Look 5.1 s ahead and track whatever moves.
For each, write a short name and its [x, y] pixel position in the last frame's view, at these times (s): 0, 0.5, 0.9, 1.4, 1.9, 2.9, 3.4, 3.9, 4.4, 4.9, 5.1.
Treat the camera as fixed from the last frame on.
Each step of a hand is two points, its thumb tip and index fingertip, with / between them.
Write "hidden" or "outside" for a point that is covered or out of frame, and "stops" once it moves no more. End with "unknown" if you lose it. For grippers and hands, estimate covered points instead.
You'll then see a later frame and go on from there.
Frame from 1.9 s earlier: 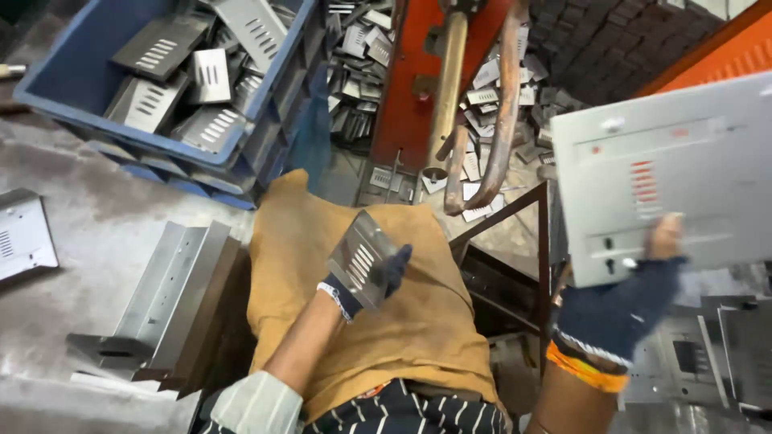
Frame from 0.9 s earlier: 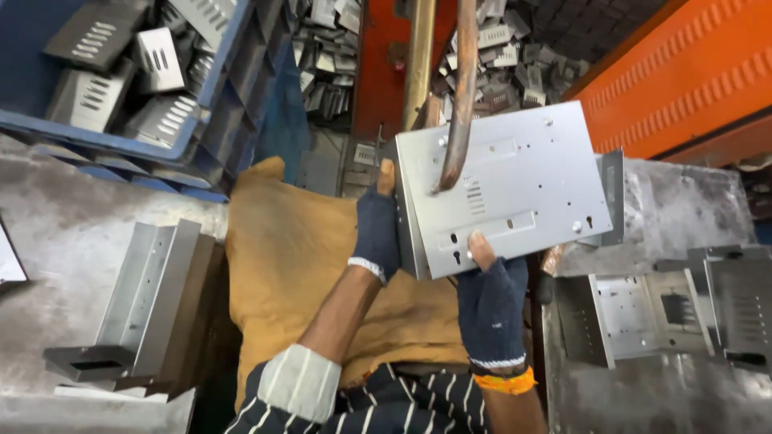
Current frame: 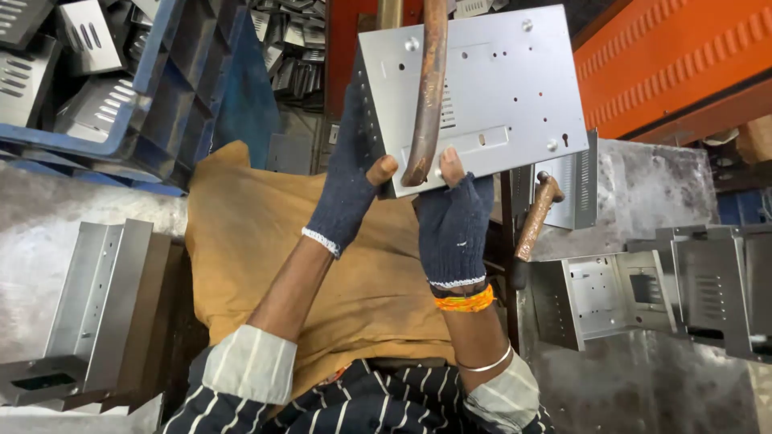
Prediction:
large bent sheet-metal chassis: [476, 99] [475, 94] [459, 128] [466, 129] [475, 117] [438, 94] [420, 98] [391, 88] [413, 135] [514, 164] [514, 163]
small louvered metal plate: [372, 121] [366, 117] [387, 165] [412, 221] [427, 220] [420, 215] [393, 201] [364, 187] [335, 173] [382, 182] [380, 178]
left hand: [398, 159]/[353, 84] [394, 169]/[340, 98] [327, 156]/[317, 112] [369, 176]/[389, 143] [368, 179]/[386, 160] [409, 205]/[390, 167] [355, 210]/[333, 153] [309, 195]/[296, 147] [360, 181]/[302, 147] [394, 209]/[370, 120] [392, 212]/[373, 118]
right hand: [449, 157]/[455, 128] [449, 159]/[455, 134] [474, 196]/[476, 154] [511, 152]/[493, 139] [513, 153]/[509, 122] [498, 104]/[481, 87] [470, 124]/[456, 94] [441, 123]/[436, 97] [457, 158]/[478, 122] [431, 162]/[456, 186] [431, 168]/[455, 185]

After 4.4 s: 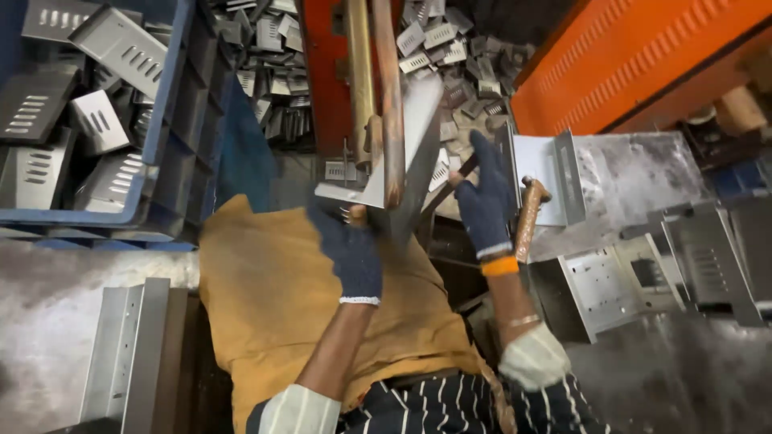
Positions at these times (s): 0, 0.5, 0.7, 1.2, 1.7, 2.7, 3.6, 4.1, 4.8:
large bent sheet-metal chassis: [408, 151] [495, 160] [492, 158] [482, 163] [397, 281] [333, 159] [488, 286] [661, 296] [605, 289]
small louvered metal plate: [344, 193] [385, 195] [384, 192] [375, 189] [389, 257] [431, 190] [536, 279] hidden hidden
large bent sheet-metal chassis: [133, 362] [133, 362] [133, 362] [133, 362] [133, 362] [133, 362] [133, 362] [145, 352] [160, 339]
left hand: [367, 196]/[312, 174] [400, 217]/[369, 144] [397, 220]/[371, 142] [388, 197]/[370, 141] [303, 236]/[319, 242] [395, 167]/[369, 172] [520, 288]/[500, 302] [612, 363]/[621, 343] [206, 320]/[138, 306]
right hand: [450, 167]/[464, 133] [426, 172]/[451, 189] [427, 177]/[450, 189] [422, 171]/[436, 177] [451, 243]/[441, 247] [416, 220]/[433, 155] [542, 220]/[525, 251] [687, 340]/[680, 349] [271, 312]/[276, 304]

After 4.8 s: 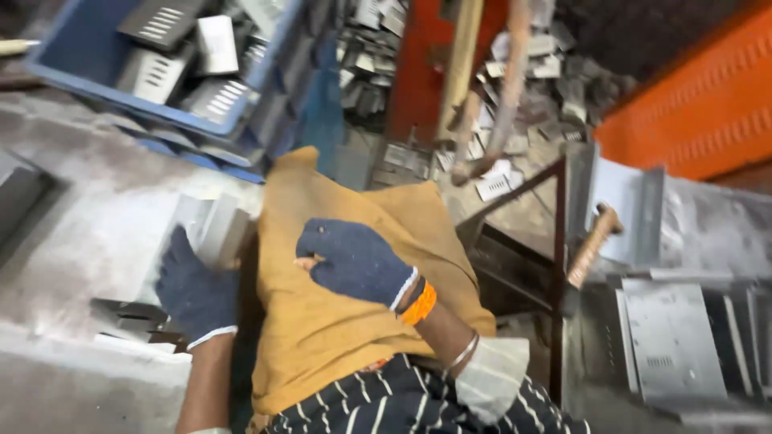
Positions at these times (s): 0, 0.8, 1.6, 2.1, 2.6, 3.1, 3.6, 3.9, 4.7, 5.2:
large bent sheet-metal chassis: [193, 265] [279, 130] [329, 131] [653, 128] [513, 157] [507, 172] [504, 178] [505, 179] [512, 123] [515, 118]
small louvered metal plate: [163, 20] [163, 20] [196, 30] [278, 196] [379, 279] [382, 263] [412, 209] [415, 198] [419, 135] [428, 130]
left hand: [234, 262]/[178, 231] [217, 109]/[196, 91] [175, 43]/[138, 3] [246, 116]/[275, 129] [368, 208]/[408, 226] [368, 213]/[382, 243] [387, 172]/[426, 184] [395, 151]/[438, 156] [443, 164]/[402, 105] [448, 152]/[415, 97]
right hand: [300, 267]/[306, 261] [338, 199]/[348, 166] [356, 198]/[388, 198] [571, 232]/[572, 210] [517, 194]/[510, 172] [504, 213]/[502, 199] [485, 234]/[494, 210] [482, 229]/[481, 206] [494, 171]/[499, 149] [499, 168]/[497, 149]

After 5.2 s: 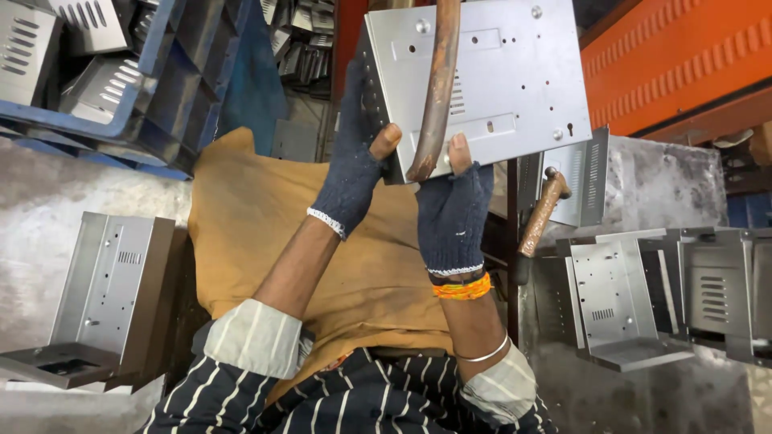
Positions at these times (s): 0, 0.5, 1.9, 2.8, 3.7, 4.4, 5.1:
large bent sheet-metal chassis: [476, 87] [483, 85] [483, 108] [455, 69] [381, 78] [481, 98] [425, 208]
small louvered metal plate: [375, 102] [376, 104] [425, 212] hidden hidden hidden [376, 162]
left hand: [401, 129]/[358, 60] [397, 126]/[357, 64] [373, 180]/[401, 154] [397, 183]/[360, 112] [308, 184]/[297, 137] [426, 207]/[396, 139] [389, 150]/[369, 109]
right hand: [462, 145]/[458, 120] [458, 148]/[473, 114] [511, 161]/[516, 122] [510, 100]/[501, 66] [438, 115]/[436, 87] [530, 127]/[517, 96] [454, 154]/[463, 138]

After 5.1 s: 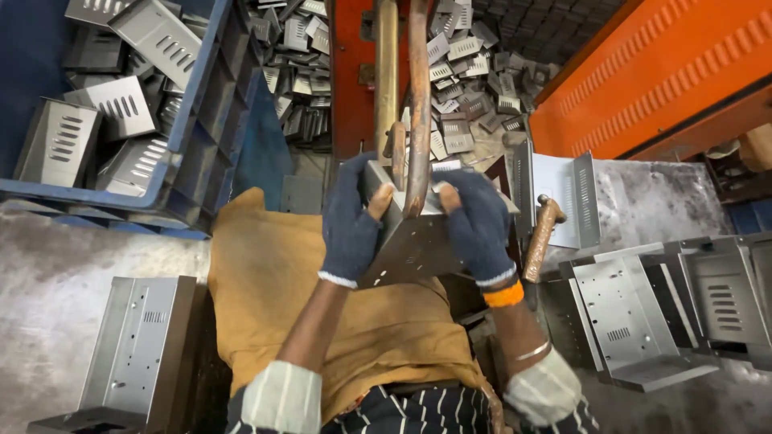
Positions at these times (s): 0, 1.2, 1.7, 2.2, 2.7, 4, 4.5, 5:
large bent sheet-metal chassis: [428, 235] [488, 173] [384, 294] [332, 192] [318, 152] [355, 220] [615, 292] [699, 293]
small louvered metal plate: [380, 199] [383, 194] [380, 274] [438, 217] [430, 181] [453, 232] [671, 361] [616, 290]
left hand: [390, 187]/[369, 155] [385, 184]/[383, 141] [289, 272]/[303, 257] [387, 177]/[357, 194] [376, 157]/[361, 160] [395, 214]/[376, 211] [659, 354]/[674, 310] [567, 322]/[575, 313]
right hand: [448, 185]/[453, 170] [435, 170]/[449, 179] [455, 255]/[441, 261] [428, 226]/[437, 175] [405, 216]/[429, 157] [444, 248]/[459, 178] [732, 326]/[684, 336] [615, 292]/[642, 293]

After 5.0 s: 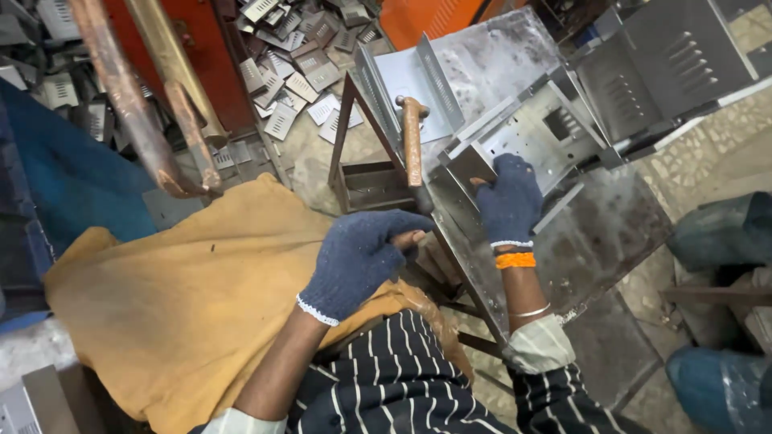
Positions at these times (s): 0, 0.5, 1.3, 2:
large bent sheet-metal chassis: [525, 151] [496, 183] hidden hidden
small louvered metal plate: [464, 181] [462, 211] hidden hidden
large bent sheet-metal chassis: outside outside outside [103, 271]
left hand: [417, 239]/[423, 226] [213, 260]/[206, 223] outside outside
right hand: [473, 180]/[493, 170] [263, 238]/[244, 234] outside [178, 294]/[199, 268]

